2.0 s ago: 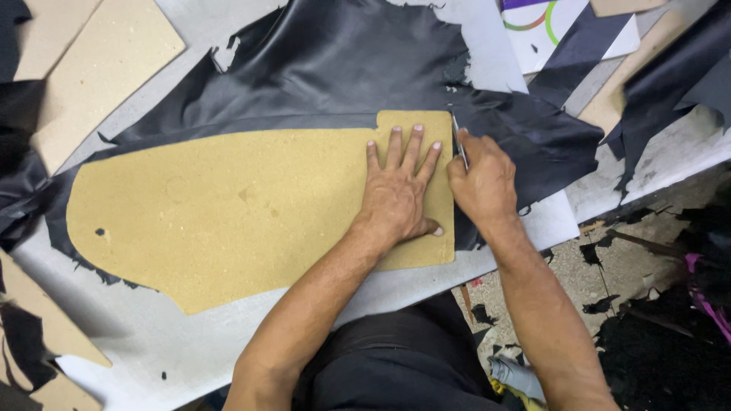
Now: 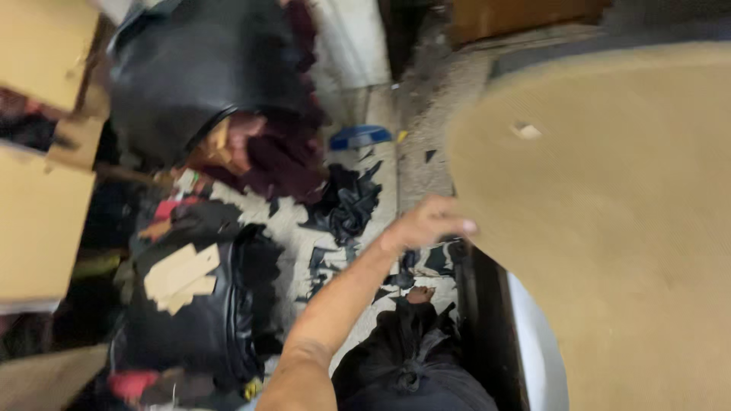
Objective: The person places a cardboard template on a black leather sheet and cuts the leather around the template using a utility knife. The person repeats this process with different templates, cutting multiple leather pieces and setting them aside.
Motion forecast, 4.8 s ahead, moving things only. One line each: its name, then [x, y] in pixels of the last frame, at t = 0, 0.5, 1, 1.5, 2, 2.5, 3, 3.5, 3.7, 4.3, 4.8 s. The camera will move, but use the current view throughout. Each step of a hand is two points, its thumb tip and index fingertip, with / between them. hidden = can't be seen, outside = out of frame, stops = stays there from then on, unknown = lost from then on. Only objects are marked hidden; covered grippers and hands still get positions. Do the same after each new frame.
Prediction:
large cardboard sleeve template: [611, 211] [66, 285] [171, 303] hidden hidden hidden hidden hidden hidden hidden hidden
curved black leather scrap: hidden hidden hidden hidden hidden hidden outside outside outside outside [683, 242]
left hand: [463, 227]/[474, 218] [120, 315]/[108, 307] [308, 296]/[309, 289] [518, 271]/[529, 265] [715, 278]/[730, 256] [701, 277]/[712, 249] [698, 275]/[713, 242] [713, 257]/[723, 254] [696, 270]/[717, 262] [692, 301]/[700, 296] [588, 279]/[586, 261]

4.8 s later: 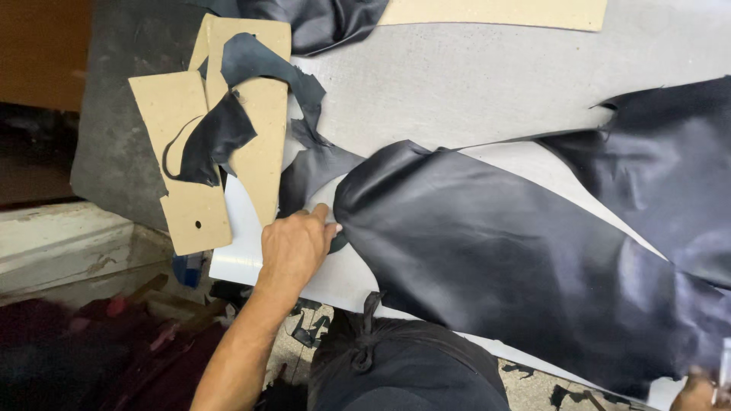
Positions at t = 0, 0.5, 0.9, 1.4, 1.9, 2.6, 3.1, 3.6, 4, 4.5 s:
utility knife: [724, 365] [516, 54] [603, 145] [507, 350] [541, 407] [568, 363] [565, 330] [558, 332] [552, 335] outside
ragged black leather hide: [668, 166] [696, 202] stops
glossy black leather sleeve panel: [514, 257] [476, 233] [502, 230] stops
long folded black leather piece: [326, 21] [326, 21] outside [398, 4] [666, 271] [493, 258] [498, 242] [630, 36] [576, 59] [576, 59]
matte dark grey leather sleeve panel: outside outside outside outside outside outside outside outside outside [430, 57]
curved black leather scrap: [308, 174] [310, 209] stops
left hand: [341, 224]/[324, 216] [447, 224]/[441, 170] [398, 33]/outside outside [623, 32]/outside [397, 237]/[398, 224] [405, 188]/[410, 167] outside outside unknown
right hand: [675, 350]/[698, 349] [528, 55]/[524, 52] [587, 151]/[607, 133] [498, 344]/[504, 335] [528, 403]/[534, 391] [576, 370]/[589, 352] [561, 319]/[570, 312] [683, 201]/[690, 193] [544, 312]/[547, 301] [592, 403]/[603, 393]

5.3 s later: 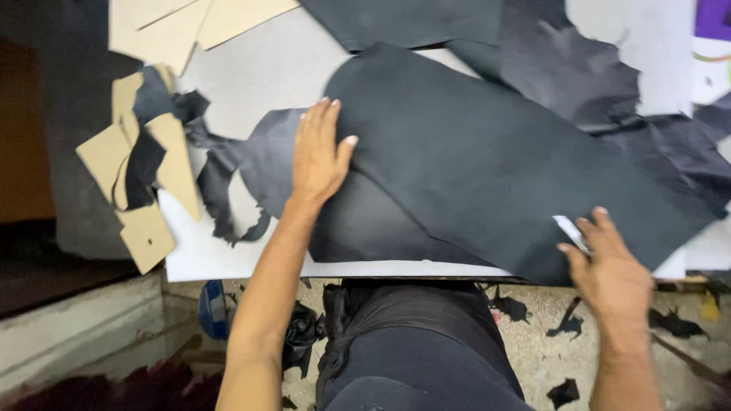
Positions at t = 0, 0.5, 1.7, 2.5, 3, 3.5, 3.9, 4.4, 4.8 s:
utility knife: [572, 234] hidden [574, 224] [548, 214] [553, 215] [569, 218] [566, 224] [346, 198] [270, 184]
glossy black leather sleeve panel: [354, 217] [354, 217] [354, 217] [354, 217] [354, 217] [354, 217] [354, 217] [354, 217] [273, 129]
matte dark grey leather sleeve panel: [514, 166] [479, 177] [432, 176] [443, 165] [445, 162] [457, 164] [461, 171] [386, 184] [386, 184]
curved black leather scrap: [217, 185] [217, 185] [217, 185] [202, 163] [194, 160] [187, 159] [168, 168] [106, 192] [106, 192]
left hand: [350, 136]/[329, 102] [422, 229]/[408, 167] [355, 223]/[339, 184] [249, 190]/[220, 164] [262, 173]/[220, 155] [245, 185]/[231, 166] [227, 195]/[214, 178] [237, 175]/[236, 165] [273, 159]/[275, 136]

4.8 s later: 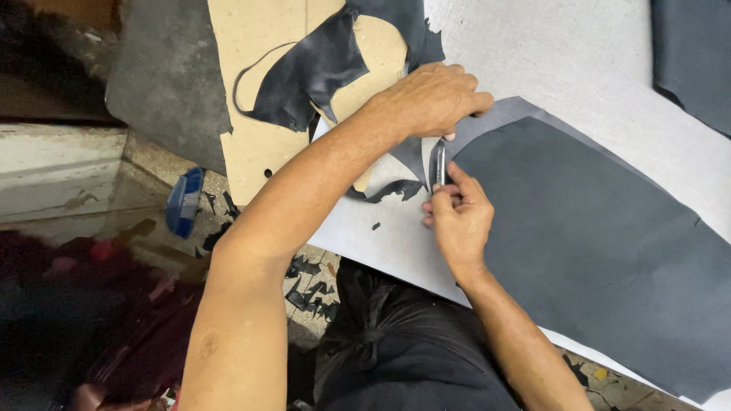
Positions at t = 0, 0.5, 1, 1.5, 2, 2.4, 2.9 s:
utility knife: [440, 166] [432, 169] [543, 239] [563, 282] [688, 352] [679, 343] [684, 343]
matte dark grey leather sleeve panel: [594, 251] [594, 251] [594, 251] [583, 237] [575, 239] [586, 248] [656, 293]
left hand: [453, 135]/[478, 113] [456, 128]/[486, 112] [455, 115]/[471, 109] [447, 143]/[434, 129] [415, 133]/[401, 112] [402, 124]/[388, 115] [712, 321]/[721, 273]
right hand: [439, 189]/[447, 165] [424, 185]/[431, 171] [541, 257]/[554, 246] [552, 277]/[595, 266] [680, 345]/[699, 347] [664, 342]/[684, 347] [667, 330]/[660, 327]

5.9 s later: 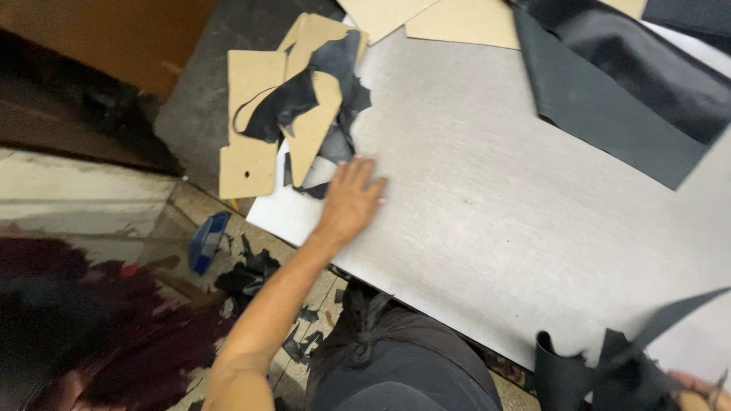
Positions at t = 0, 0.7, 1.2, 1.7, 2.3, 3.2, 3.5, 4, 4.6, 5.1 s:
utility knife: [721, 386] outside outside [649, 341] [667, 317] [680, 290] [671, 288] [629, 337] outside [619, 385]
ragged black leather hide: [623, 365] [727, 272] [576, 289] [548, 274] [573, 217] [513, 258] [517, 269] [510, 275] [603, 169] [546, 179]
long folded black leather piece: [623, 86] [623, 86] [614, 80] [571, 44] outside stops
left hand: [382, 199]/[383, 180] [355, 177]/[344, 159] [561, 81]/[556, 44] unknown
right hand: [695, 369]/[693, 364] outside outside [625, 331]/[645, 353] [643, 304]/[661, 285] [648, 300]/[696, 289] [639, 291]/[673, 290] [608, 337]/[626, 350] outside [604, 360]/[623, 354]

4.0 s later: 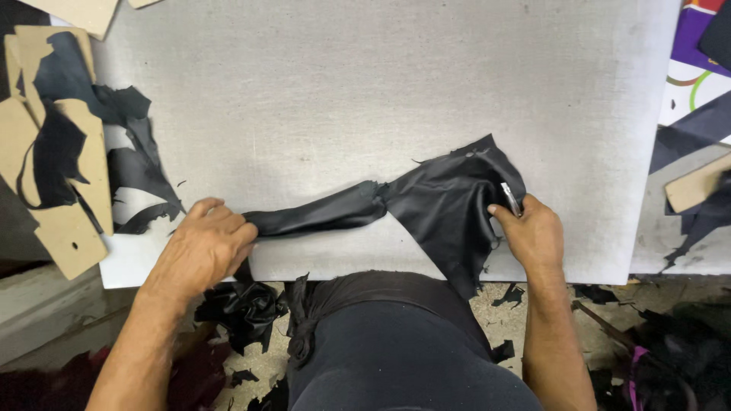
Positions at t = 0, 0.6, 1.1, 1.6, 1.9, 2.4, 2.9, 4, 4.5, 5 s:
utility knife: [512, 200] [593, 226] [514, 247] [558, 213] [584, 192] [549, 169] [560, 164] [574, 181] [603, 190] [633, 198]
ragged black leather hide: [383, 203] [386, 67] [385, 87] [377, 91] [379, 81] [383, 95] [382, 95] [393, 73] [363, 69] [384, 154]
left hand: [247, 237]/[242, 237] [155, 88]/[158, 88] [212, 153]/[205, 131] [224, 158]/[212, 138] [391, 199]/[375, 195] [402, 222]/[385, 205] [481, 217]/[457, 159] [355, 202]/[354, 167] [216, 128]/[198, 131] [225, 211]/[211, 209]
right hand: [495, 209]/[515, 211] [586, 188]/[585, 185] [496, 232]/[511, 218] [452, 256]/[443, 245] [551, 198]/[560, 195] [532, 178]/[547, 178] [535, 174]/[550, 164] [545, 196]/[580, 195] unknown

